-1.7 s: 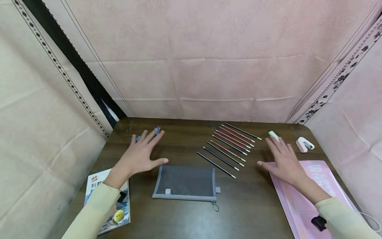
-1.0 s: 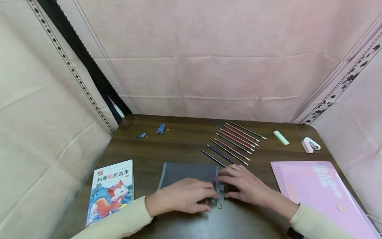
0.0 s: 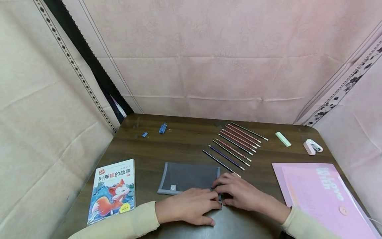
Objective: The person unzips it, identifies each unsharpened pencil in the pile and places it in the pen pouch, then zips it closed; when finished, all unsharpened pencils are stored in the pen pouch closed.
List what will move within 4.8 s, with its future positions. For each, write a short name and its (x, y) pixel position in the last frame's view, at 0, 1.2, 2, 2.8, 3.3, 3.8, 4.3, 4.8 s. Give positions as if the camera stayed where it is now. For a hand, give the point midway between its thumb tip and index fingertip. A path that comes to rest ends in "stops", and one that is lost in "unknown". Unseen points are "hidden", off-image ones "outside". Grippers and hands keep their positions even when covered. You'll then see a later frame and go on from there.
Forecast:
gray mesh pen pouch: (189, 180) (187, 176) (198, 171) (206, 162) (205, 170) (204, 186) (203, 190) (201, 192)
left hand: (217, 216) (209, 196) (182, 169) (161, 163) (171, 175) (208, 180) (211, 185) (204, 182)
right hand: (215, 199) (214, 191) (228, 174) (243, 165) (241, 166) (235, 164) (231, 165) (219, 164)

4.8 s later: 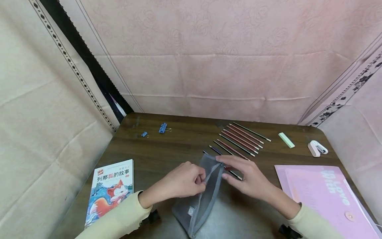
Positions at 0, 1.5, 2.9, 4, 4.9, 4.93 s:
gray mesh pen pouch: (200, 196) (179, 168) (179, 166) (181, 164) (184, 164) (184, 164)
dark green pencil: (252, 131) (252, 131) (250, 129) (225, 134) (198, 153) (198, 153)
left hand: (203, 186) (183, 154) (183, 151) (184, 150) (187, 150) (187, 150)
right hand: (219, 167) (254, 128) (252, 130) (221, 137) (195, 158) (194, 158)

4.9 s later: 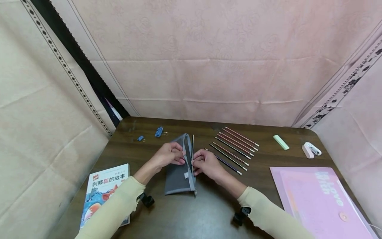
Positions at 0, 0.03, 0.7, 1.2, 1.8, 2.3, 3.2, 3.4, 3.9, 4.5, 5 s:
red striped pencil: (241, 139) (241, 139) (241, 139) (241, 139) (241, 139) (241, 139) (238, 138) (238, 135) (222, 135) (203, 145) (196, 152)
right hand: (191, 160) (190, 161) (191, 159) (215, 140) (232, 134) (234, 135) (234, 136) (232, 133) (217, 132) (202, 138) (194, 149)

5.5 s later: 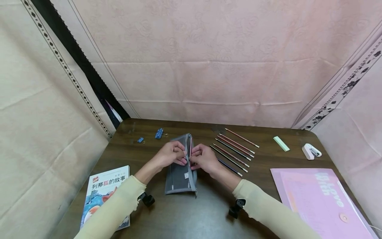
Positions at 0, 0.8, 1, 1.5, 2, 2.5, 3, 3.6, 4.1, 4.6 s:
red striped pencil: (235, 146) (235, 146) (235, 146) (235, 146) (235, 146) (235, 146) (229, 138) (206, 142) (195, 153) (194, 157)
right hand: (189, 155) (211, 143) (217, 141) (230, 141) (230, 144) (229, 143) (224, 138) (204, 140) (194, 151) (192, 154)

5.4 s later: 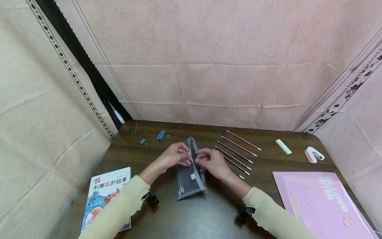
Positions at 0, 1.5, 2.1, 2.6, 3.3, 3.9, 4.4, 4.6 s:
dark striped pencil: (231, 162) (231, 162) (229, 161) (225, 160) (208, 150) (200, 155) (195, 159) (195, 160)
right hand: (195, 156) (224, 159) (225, 158) (221, 158) (207, 148) (198, 155) (193, 157) (193, 159)

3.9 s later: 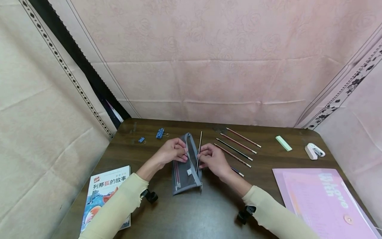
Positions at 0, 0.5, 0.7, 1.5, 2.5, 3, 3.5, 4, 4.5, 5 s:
dark blue striped pencil: (219, 170) (219, 170) (219, 170) (219, 170) (219, 170) (218, 169) (214, 155) (202, 151) (196, 152) (193, 158)
right hand: (197, 154) (192, 156) (192, 157) (192, 155) (211, 164) (211, 165) (208, 150) (201, 144) (196, 147) (191, 151)

